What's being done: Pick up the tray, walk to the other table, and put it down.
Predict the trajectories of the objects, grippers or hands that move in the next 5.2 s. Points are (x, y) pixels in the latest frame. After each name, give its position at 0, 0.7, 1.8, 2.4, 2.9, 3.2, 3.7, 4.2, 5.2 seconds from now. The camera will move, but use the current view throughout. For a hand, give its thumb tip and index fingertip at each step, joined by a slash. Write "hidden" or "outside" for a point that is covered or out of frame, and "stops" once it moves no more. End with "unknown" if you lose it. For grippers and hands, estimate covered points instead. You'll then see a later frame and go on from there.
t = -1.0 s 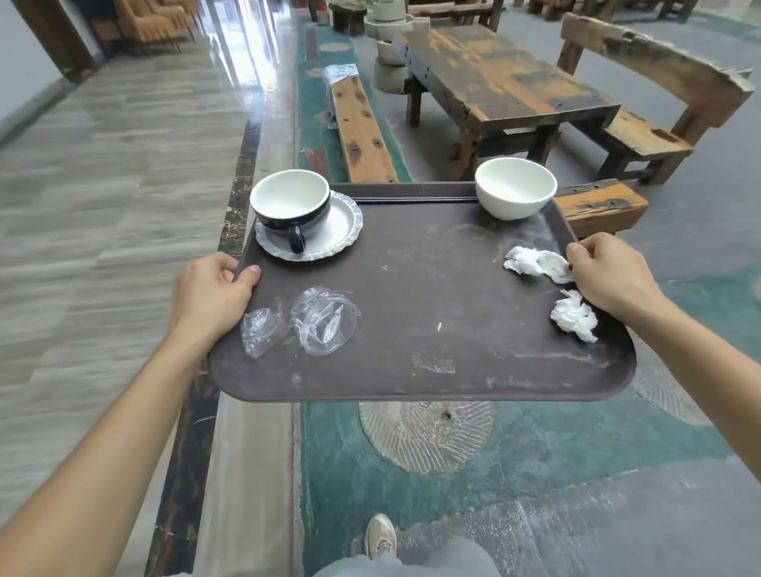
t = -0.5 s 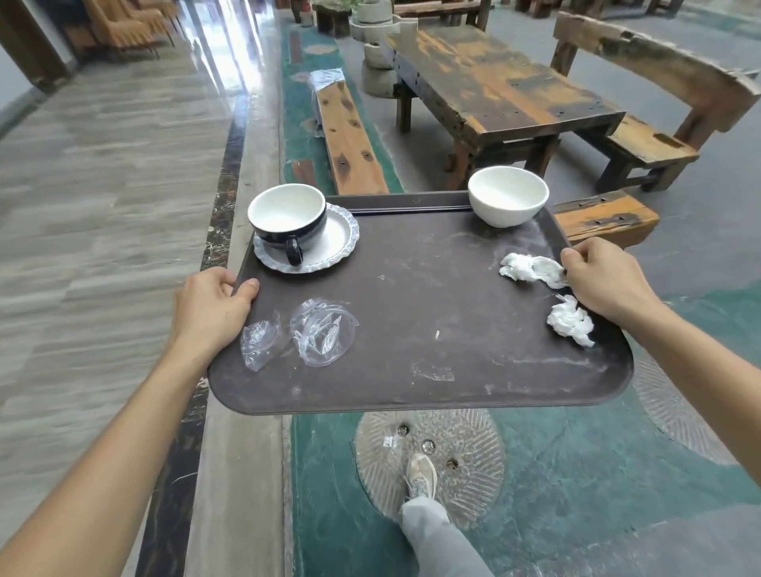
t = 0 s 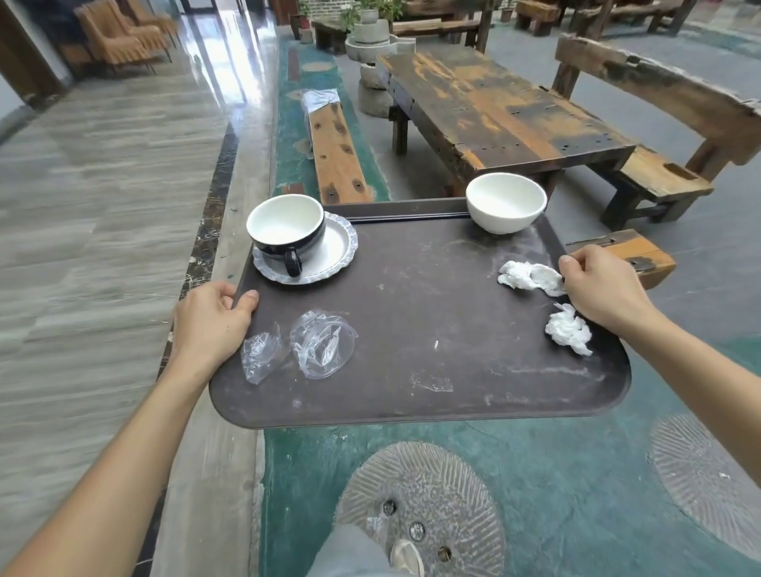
dark brown serving tray with dishes: (413, 310) (421, 175) (461, 98) (455, 79) (461, 72) (473, 63) (499, 44) (516, 45) (501, 100)
left hand: (253, 290)/(243, 308) (321, 151)/(314, 162) (391, 85)/(386, 94) (397, 63)/(394, 69) (406, 59)/(403, 65) (422, 49)/(419, 55) (453, 30)/(449, 36) (482, 28)/(477, 33) (487, 84)/(481, 87)
right hand: (569, 258)/(574, 287) (531, 148)/(538, 169) (536, 79)/(540, 86) (523, 64)/(525, 78) (522, 60)/(521, 70) (532, 51)/(531, 62) (557, 34)/(557, 47) (571, 43)/(568, 51) (536, 111)/(534, 118)

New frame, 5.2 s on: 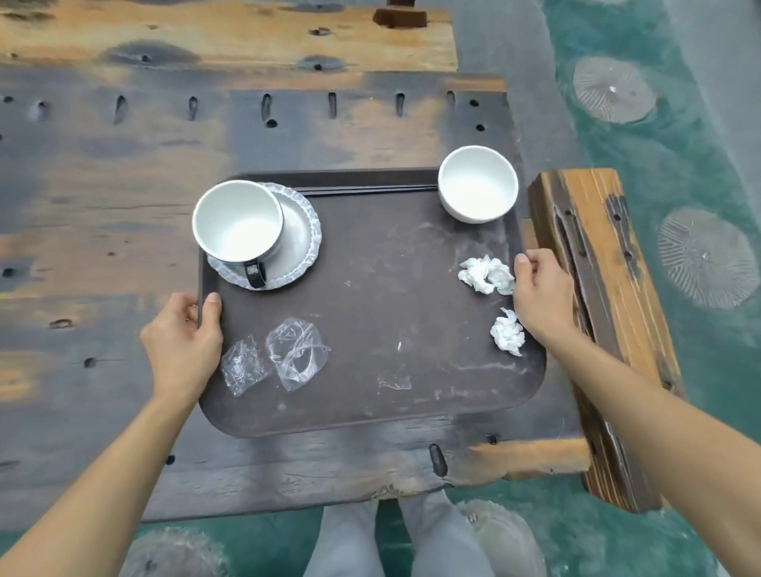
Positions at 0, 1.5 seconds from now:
left hand: (212, 294)/(206, 317) (253, 343)/(245, 342)
right hand: (526, 257)/(522, 264) (503, 307)/(504, 305)

